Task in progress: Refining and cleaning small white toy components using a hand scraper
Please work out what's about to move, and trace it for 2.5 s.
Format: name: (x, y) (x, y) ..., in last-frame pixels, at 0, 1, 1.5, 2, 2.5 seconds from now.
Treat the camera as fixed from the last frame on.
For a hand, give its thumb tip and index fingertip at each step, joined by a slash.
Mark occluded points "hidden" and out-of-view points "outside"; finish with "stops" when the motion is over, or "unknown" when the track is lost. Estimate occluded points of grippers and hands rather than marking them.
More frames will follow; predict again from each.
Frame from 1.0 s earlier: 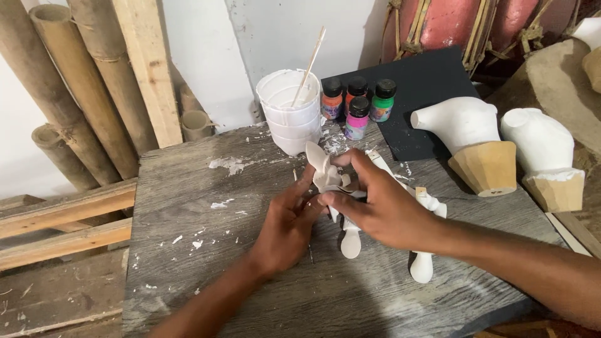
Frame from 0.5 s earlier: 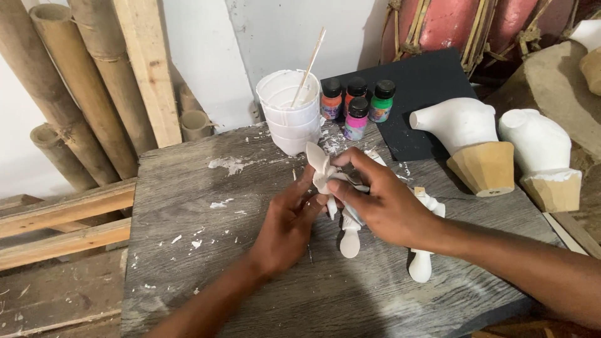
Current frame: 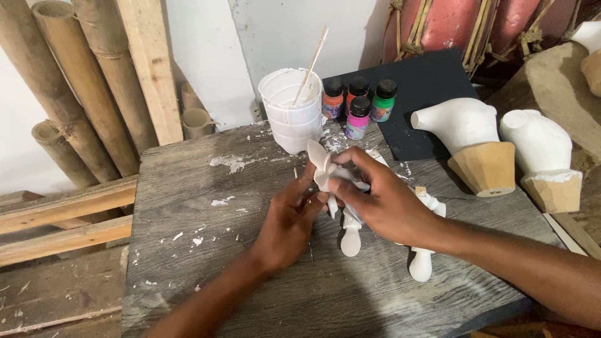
white carved toy piece: (323, 173) (312, 179) (310, 177) (315, 172) (323, 174)
left hand: (326, 192)/(319, 152) (317, 187)/(322, 161) (305, 178)/(317, 156) (320, 190)/(314, 153) (331, 196)/(320, 150)
right hand: (338, 189)/(331, 173) (347, 166)/(340, 163) (346, 169)/(338, 174) (335, 185)/(326, 163) (334, 181)/(331, 172)

